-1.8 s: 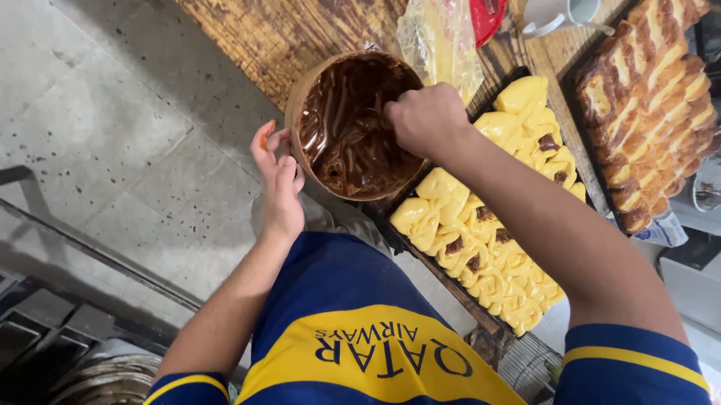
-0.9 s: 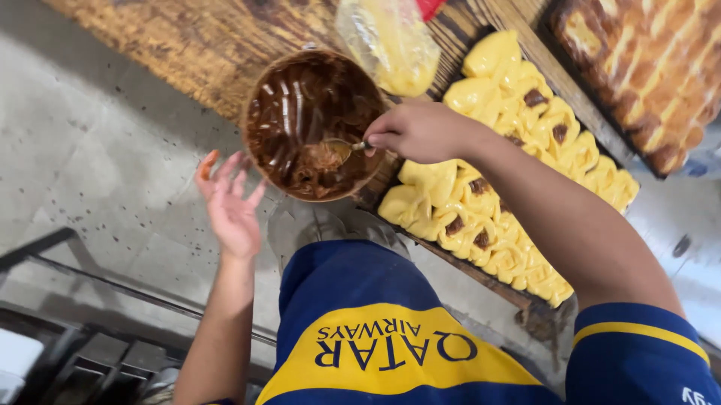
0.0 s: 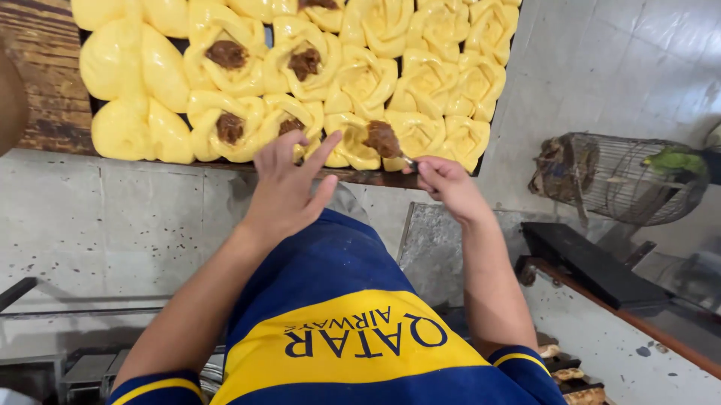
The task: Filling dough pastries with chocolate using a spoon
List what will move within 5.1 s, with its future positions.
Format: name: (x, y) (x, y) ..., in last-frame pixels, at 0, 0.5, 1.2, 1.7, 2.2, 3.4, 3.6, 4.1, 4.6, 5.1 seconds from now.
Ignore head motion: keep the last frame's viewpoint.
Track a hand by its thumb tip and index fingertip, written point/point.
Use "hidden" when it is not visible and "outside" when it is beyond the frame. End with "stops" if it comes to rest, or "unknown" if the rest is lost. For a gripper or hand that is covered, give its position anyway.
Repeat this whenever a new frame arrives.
metal spoon: (398, 153) (381, 162) (405, 159) (380, 162) (406, 168) (54, 95) outside outside outside outside
left hand: (335, 177)/(339, 137) (373, 186)/(385, 149) (354, 174)/(360, 142) (350, 151)/(353, 138) (358, 170)/(365, 150) outside outside outside outside outside
right hand: (422, 165)/(409, 165) (403, 170)/(391, 172) (423, 169)/(412, 169) (396, 168)/(388, 170) (419, 176)/(415, 182) (71, 111)/(99, 104) outside outside outside outside

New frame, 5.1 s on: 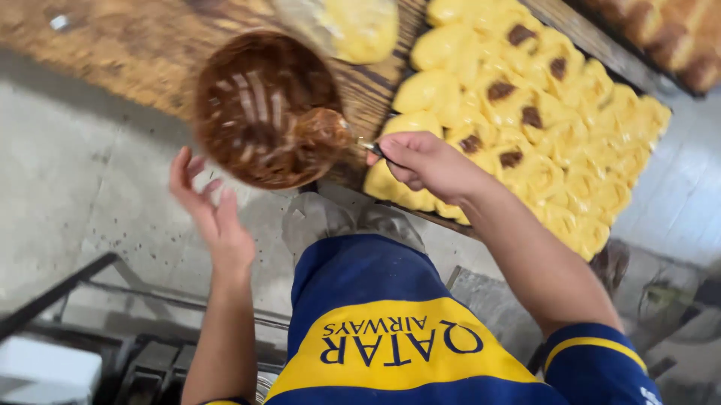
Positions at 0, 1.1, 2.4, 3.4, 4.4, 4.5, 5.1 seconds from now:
metal spoon: (351, 139) (586, 214) (581, 216) (596, 221) (439, 175) (438, 140) (286, 107)
left hand: (229, 190)/(179, 153) (584, 230)/(607, 210) (566, 218)/(570, 196) (556, 239)/(563, 215) (390, 225)/(381, 187) (336, 208)/(332, 185) (206, 131)/(165, 108)
right hand: (381, 145)/(377, 163) (596, 224)/(580, 225) (594, 227)/(576, 224) (614, 244)/(598, 242) (467, 189)/(453, 203) (466, 159)/(443, 161) (307, 119)/(306, 114)

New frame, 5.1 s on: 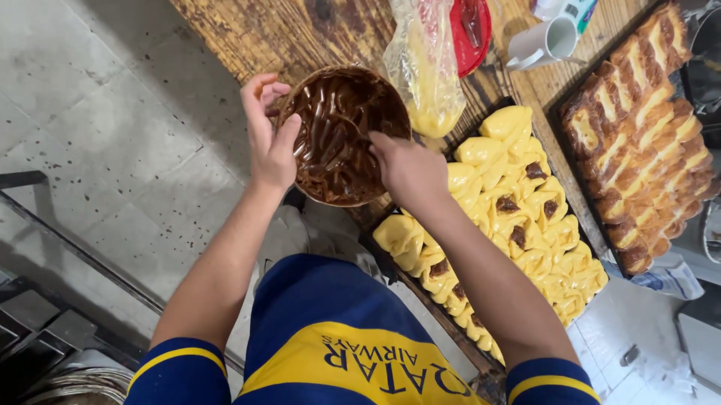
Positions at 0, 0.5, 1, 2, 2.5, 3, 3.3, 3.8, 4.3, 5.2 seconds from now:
metal spoon: (358, 129) hidden hidden hidden hidden hidden hidden hidden (400, 163) (529, 327)
left hand: (299, 116)/(274, 79) (280, 113)/(272, 86) (279, 111)/(267, 85) (282, 105)/(268, 87) (271, 103)/(265, 89) (265, 106)/(264, 91) (265, 107)/(255, 91) (270, 107)/(247, 83) (291, 121)/(278, 91) (515, 343)/(540, 326)
right hand: (373, 148)/(369, 143) (347, 115)/(340, 106) (342, 108)/(336, 103) (347, 106)/(343, 106) (338, 110)/(339, 115) (336, 137)/(344, 145) (321, 120)/(324, 124) (322, 137)/(325, 145) (419, 172)/(416, 190) (525, 347)/(519, 333)

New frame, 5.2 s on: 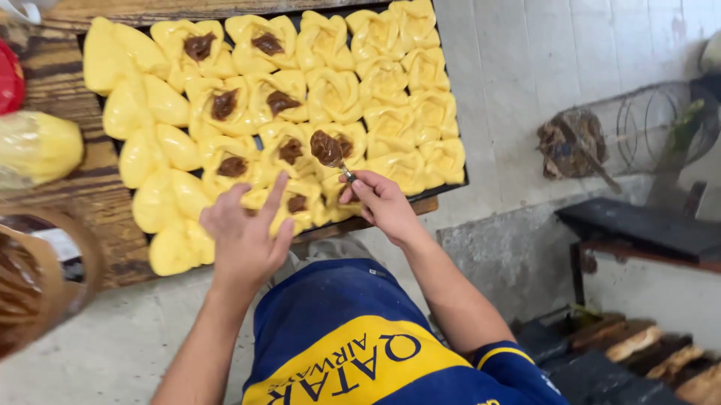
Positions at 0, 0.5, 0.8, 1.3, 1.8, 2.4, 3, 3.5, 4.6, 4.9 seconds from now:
metal spoon: (339, 163) (365, 133) (367, 122) (380, 98) (354, 107) (363, 103) (393, 132) (240, 200) hidden hidden
left hand: (290, 217)/(286, 178) (366, 156)/(368, 120) (353, 137)/(357, 102) (337, 99)/(335, 82) (330, 91)/(327, 102) (349, 123)/(342, 102) (195, 246)/(193, 220) (30, 398)/outside outside outside
right hand: (356, 182)/(343, 177) (383, 147)/(371, 141) (383, 132)/(370, 128) (398, 113)/(386, 111) (364, 116)/(359, 122) (373, 113)/(371, 120) (411, 140)/(405, 143) (266, 200)/(267, 198) outside outside

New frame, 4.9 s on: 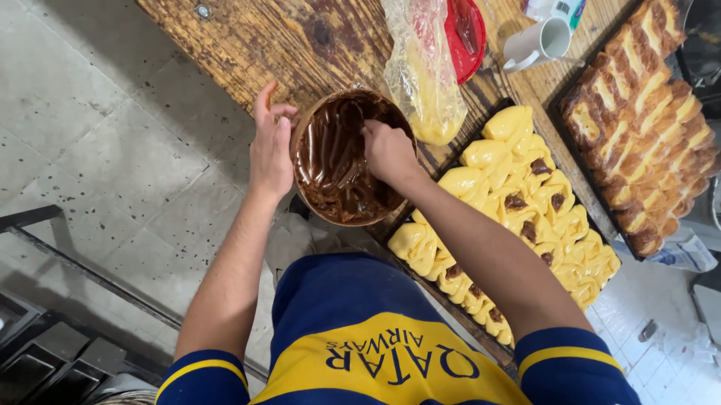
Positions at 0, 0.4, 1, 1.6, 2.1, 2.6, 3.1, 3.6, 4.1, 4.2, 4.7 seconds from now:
left hand: (285, 114)/(272, 84) (290, 117)/(280, 80) (285, 132)/(271, 90) (280, 150)/(272, 131) (305, 122)/(292, 94) (308, 123)/(293, 96) (307, 123)/(294, 94) (307, 122)/(294, 95) (303, 122)/(286, 95) (304, 123)/(286, 95) (304, 129)/(284, 95)
right hand: (362, 129)/(362, 130) (362, 125)/(359, 125) (355, 128)/(358, 130) (355, 126)/(361, 136) (374, 130)/(370, 128) (386, 135)/(369, 106) (377, 119)/(359, 96) (367, 124)/(354, 106) (357, 126)/(351, 123) (355, 126)/(349, 125) (349, 148)/(355, 158)

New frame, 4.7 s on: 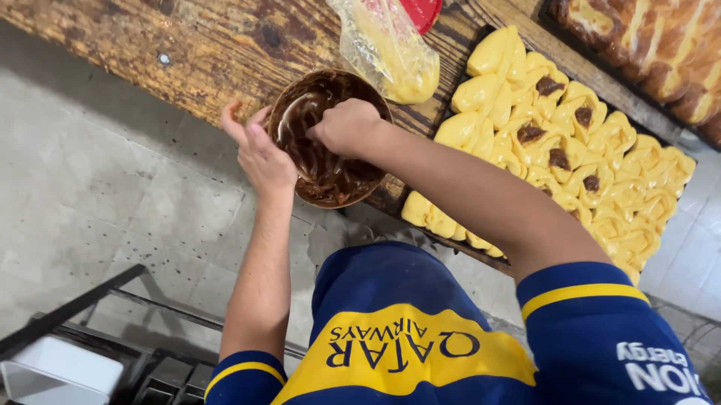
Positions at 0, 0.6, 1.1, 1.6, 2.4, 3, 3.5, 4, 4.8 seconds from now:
metal spoon: hidden (500, 160) (600, 217) (625, 231) (643, 201) (660, 191) (664, 188) (678, 192) (666, 172)
left hand: (251, 126)/(232, 103) (409, 156)/(408, 115) (611, 237)/(639, 216) (633, 240)/(660, 223) (629, 200)/(668, 192) (629, 175)/(682, 167) (634, 173)/(674, 162) (668, 181)/(679, 161) (712, 144)/(669, 152)
right hand: (323, 133)/(334, 141) (507, 184)/(492, 183) (604, 236)/(590, 228) (634, 246)/(613, 235) (649, 217)/(631, 213) (668, 206)/(650, 198) (671, 204)/(654, 197) (684, 206)/(665, 205) (672, 184)/(651, 184)

